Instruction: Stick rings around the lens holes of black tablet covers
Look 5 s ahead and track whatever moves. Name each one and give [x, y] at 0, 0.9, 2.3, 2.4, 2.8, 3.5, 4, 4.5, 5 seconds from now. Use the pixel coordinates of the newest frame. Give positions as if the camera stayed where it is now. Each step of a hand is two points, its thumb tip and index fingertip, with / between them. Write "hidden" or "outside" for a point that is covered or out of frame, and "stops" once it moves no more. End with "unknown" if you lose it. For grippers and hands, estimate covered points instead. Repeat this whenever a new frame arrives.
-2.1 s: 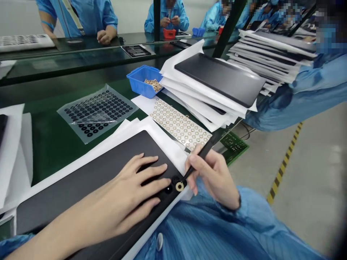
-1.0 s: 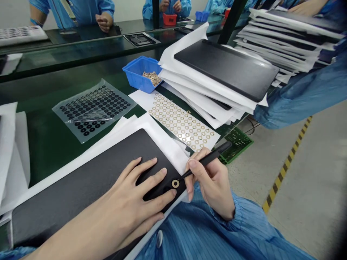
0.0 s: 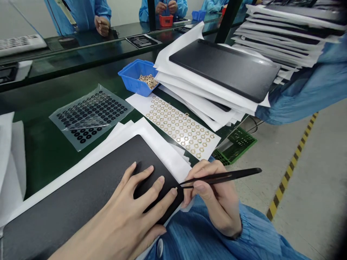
black tweezers: [221, 177] [217, 184] [91, 140] [90, 139] [92, 140] [85, 130] [81, 129] [77, 104] [188, 171]
clear sheet of black rings: [91, 116] [91, 116] [91, 116] [91, 116] [91, 116] [90, 113] [87, 113] [80, 119] [84, 117]
gold-backed adhesive ring: [175, 190] [174, 215] hidden hidden hidden hidden hidden hidden hidden
left hand: [161, 221]/[177, 193] [159, 210]/[164, 191] [73, 150]/[74, 154] [75, 150]/[77, 154] [76, 144]/[82, 151] [86, 135]/[91, 136] [88, 136]/[92, 140] [85, 145]/[81, 152] [141, 228]/[156, 210]
right hand: [196, 181]/[196, 184] [197, 192]/[198, 195] [92, 143]/[92, 143] [91, 141]/[88, 143] [95, 139]/[92, 144] [84, 135]/[91, 139] [89, 137]/[89, 141] [79, 124]/[88, 127] [184, 194]/[183, 197]

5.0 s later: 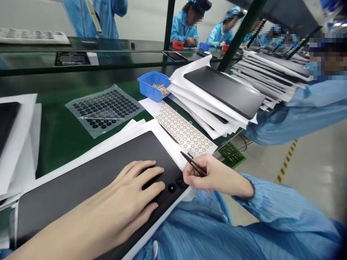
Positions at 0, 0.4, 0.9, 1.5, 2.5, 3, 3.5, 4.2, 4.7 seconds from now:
black tweezers: [194, 164] [188, 164] [184, 170] [195, 149] [200, 129] [189, 121] [186, 104] [173, 100] [200, 153]
black tablet cover with white liner: [106, 199] [106, 199] [106, 199] [106, 199] [144, 174] [53, 169] outside stops
left hand: [155, 202]/[166, 191] [154, 195]/[169, 189] [154, 195]/[169, 187] [138, 165]/[140, 148] [103, 130]/[103, 136] unknown
right hand: [189, 183]/[188, 185] [186, 181]/[186, 184] [185, 182]/[192, 182] [182, 153]/[187, 158] [176, 147]/[175, 137] [175, 121]/[178, 138] [173, 104]/[177, 109] [166, 99]/[167, 105] [190, 147]/[190, 158]

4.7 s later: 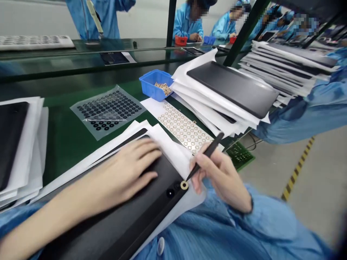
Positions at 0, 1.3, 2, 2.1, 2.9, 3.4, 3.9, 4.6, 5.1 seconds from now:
black tweezers: [205, 156] [216, 170] [219, 175] [220, 176] [165, 67] [119, 89] [123, 101] [158, 64] [108, 112]
left hand: [156, 171]/[163, 152] [172, 210]/[181, 187] [173, 207]/[181, 187] [171, 207]/[179, 186] [154, 184]/[159, 170] [94, 134]/[87, 140] [97, 133]/[90, 132] [97, 133]/[91, 132] [96, 131]/[91, 129]
right hand: [194, 150]/[194, 162] [194, 173]/[196, 174] [195, 176]/[198, 177] [194, 177]/[198, 177] [160, 68]/[159, 69] [127, 92]/[127, 96] [119, 109]/[123, 110] [162, 68]/[162, 65] [105, 122]/[113, 121]

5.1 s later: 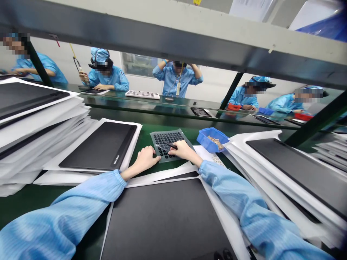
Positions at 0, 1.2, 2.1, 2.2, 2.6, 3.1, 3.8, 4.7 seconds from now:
black tweezers: [172, 146] [171, 147] [178, 143] [183, 138] [237, 218] [239, 234] [235, 238] [280, 258]
left hand: [158, 155]/[155, 152] [168, 154]/[167, 156] [166, 158]/[163, 159] [164, 157]/[161, 159] [192, 191]/[186, 194] [208, 240]/[209, 250] [210, 243]/[217, 247] [208, 243]/[229, 251]
right hand: [168, 152]/[172, 153] [170, 153]/[169, 157] [175, 149]/[175, 152] [177, 147]/[178, 150] [235, 242]/[232, 245] outside [234, 249]/outside outside/[250, 255]

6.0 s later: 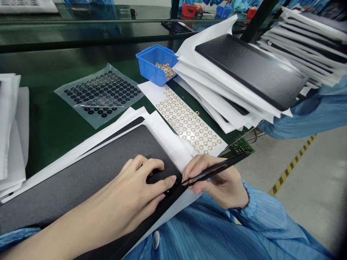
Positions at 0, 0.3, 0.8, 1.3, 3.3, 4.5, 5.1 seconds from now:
black tweezers: [217, 168] [216, 167] [200, 109] [82, 95] [211, 101] [192, 80] [207, 145]
black tablet cover with white liner: [95, 194] [95, 194] [95, 194] [95, 194] outside outside outside
left hand: [156, 187]/[176, 181] [156, 187]/[176, 181] [150, 195]/[170, 184] [145, 203]/[157, 186] outside [165, 109]/[163, 108] [161, 184]/[180, 171]
right hand: [190, 190]/[190, 181] [185, 186]/[189, 181] [166, 131]/[173, 134] [73, 111]/[79, 111] [203, 78]/[194, 109] [175, 79]/[177, 94] [196, 141]/[194, 149]

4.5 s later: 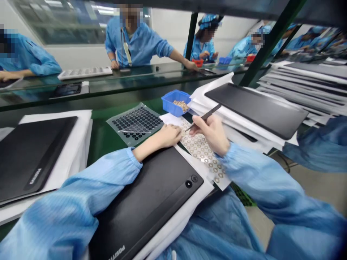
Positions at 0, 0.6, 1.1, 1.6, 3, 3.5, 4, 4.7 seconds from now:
black tweezers: [204, 118] [220, 167] [220, 166] [221, 166] [231, 175] [238, 155] [184, 83] [141, 127]
gold-backed adhesive ring: hidden [195, 179] [195, 179] [195, 178] [196, 177] [200, 165] hidden hidden
left hand: [182, 136]/[180, 134] [182, 199]/[198, 189] [180, 196]/[197, 188] [179, 195]/[196, 188] [187, 190]/[197, 179] [187, 193]/[191, 179] [134, 142]/[132, 143] [122, 140]/[119, 140]
right hand: [192, 118]/[193, 126] [211, 163]/[209, 170] [210, 163]/[208, 171] [210, 163]/[209, 171] [211, 174]/[213, 174] [215, 156]/[216, 157] [179, 87]/[178, 87] [138, 131]/[141, 133]

